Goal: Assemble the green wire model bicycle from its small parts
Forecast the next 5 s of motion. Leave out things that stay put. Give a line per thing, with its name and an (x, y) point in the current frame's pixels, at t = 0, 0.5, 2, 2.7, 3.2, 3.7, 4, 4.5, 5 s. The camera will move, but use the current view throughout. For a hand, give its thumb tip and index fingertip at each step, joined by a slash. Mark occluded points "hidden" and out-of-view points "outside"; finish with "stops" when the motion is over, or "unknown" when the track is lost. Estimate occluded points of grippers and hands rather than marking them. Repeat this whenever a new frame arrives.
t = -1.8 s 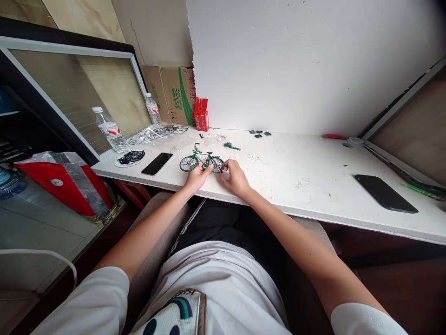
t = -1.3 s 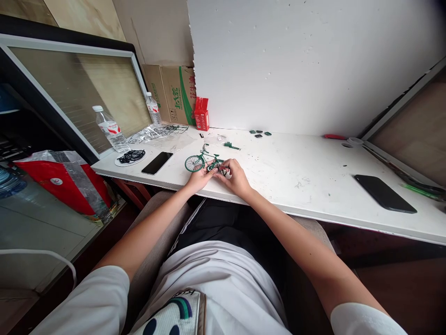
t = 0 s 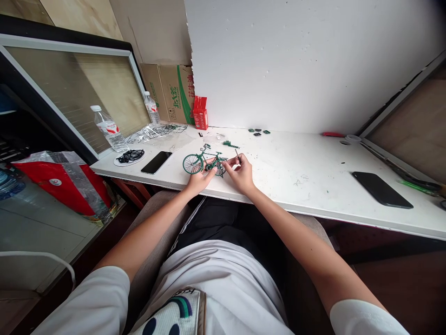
green wire model bicycle: (206, 163) (205, 164) (205, 164) (204, 162) (196, 160) (190, 158) stops
small black screwdriver: (238, 157) (239, 157) (242, 154) (242, 154) (236, 161) (221, 166) (219, 163) (224, 166) (219, 156)
left hand: (217, 168)/(216, 157) (217, 169)/(216, 157) (216, 169)/(215, 158) (218, 171)/(213, 164) (209, 160)/(204, 160) (202, 154)/(196, 158) stops
right hand: (223, 161)/(237, 165) (223, 161)/(237, 164) (223, 163)/(238, 162) (223, 163)/(238, 162) (237, 165)/(235, 164) (220, 170)/(220, 170) (219, 170)/(218, 168) (224, 171)/(223, 169) (217, 168)/(218, 162)

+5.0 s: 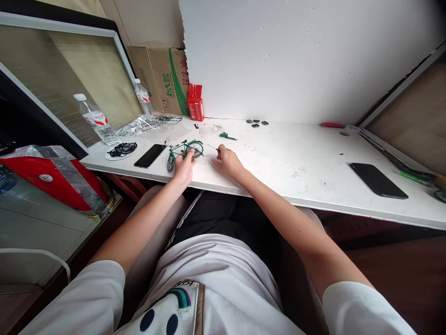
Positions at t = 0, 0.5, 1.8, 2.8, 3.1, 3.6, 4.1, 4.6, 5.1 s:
green wire model bicycle: (185, 153) (185, 153) (197, 153) (195, 155) (195, 155) (195, 161) stops
small black screwdriver: (215, 149) (210, 153) (238, 150) (237, 150) (238, 149) (233, 151) stops
left hand: (196, 147)/(190, 153) (196, 147)/(189, 152) (213, 160)/(205, 151) (213, 161)/(204, 152) (212, 161)/(203, 152) (212, 161)/(205, 153) (214, 160)/(208, 156) (218, 162)/(214, 156) (217, 162)/(211, 156)
right hand: (214, 161)/(215, 154) (214, 161)/(212, 156) (219, 153)/(235, 153) (218, 154)/(234, 154) (219, 154)/(234, 154) (216, 156)/(231, 155) stops

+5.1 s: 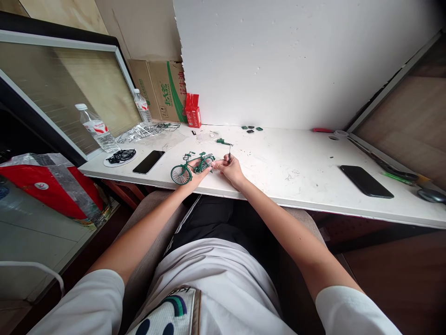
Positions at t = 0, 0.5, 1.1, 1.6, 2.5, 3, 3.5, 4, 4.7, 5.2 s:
small black screwdriver: (229, 155) (229, 154) (229, 155) (230, 155) (231, 154) (231, 154) (230, 155) (240, 146) (227, 146) (232, 142)
right hand: (211, 163)/(227, 160) (213, 162)/(227, 160) (212, 163)/(226, 160) (214, 160)/(227, 160) (214, 159)/(228, 159) (214, 160)/(228, 159) (212, 162)/(226, 160) (227, 149)/(236, 153) (221, 157)/(225, 151) (223, 155)/(229, 148)

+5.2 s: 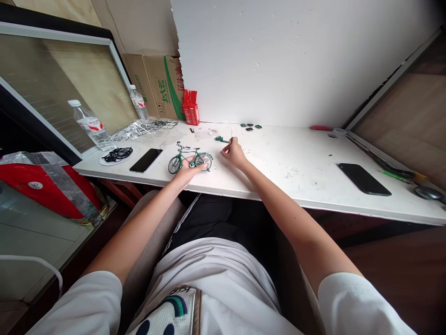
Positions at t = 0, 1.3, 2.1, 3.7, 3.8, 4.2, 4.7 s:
small black screwdriver: (231, 140) (225, 157) (221, 160) (221, 159) (221, 159) (219, 161) (224, 155)
right hand: (222, 154)/(228, 146) (211, 165)/(223, 163) (211, 167)/(217, 166) (212, 166)/(218, 165) (212, 166)/(219, 165) (211, 168)/(218, 167) (209, 167)/(223, 163)

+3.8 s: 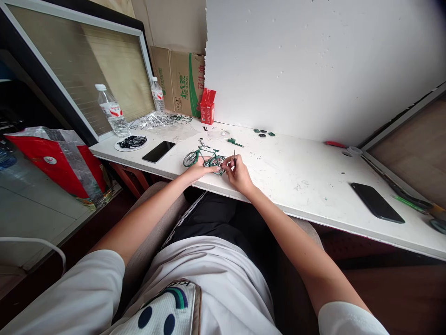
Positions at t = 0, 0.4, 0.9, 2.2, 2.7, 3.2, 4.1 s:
small black screwdriver: (234, 160) (232, 161) (238, 156) stops
right hand: (224, 166)/(231, 165) (222, 168)/(230, 167) (221, 166)/(235, 164) (226, 168)/(240, 162) (229, 160)/(240, 162) unknown

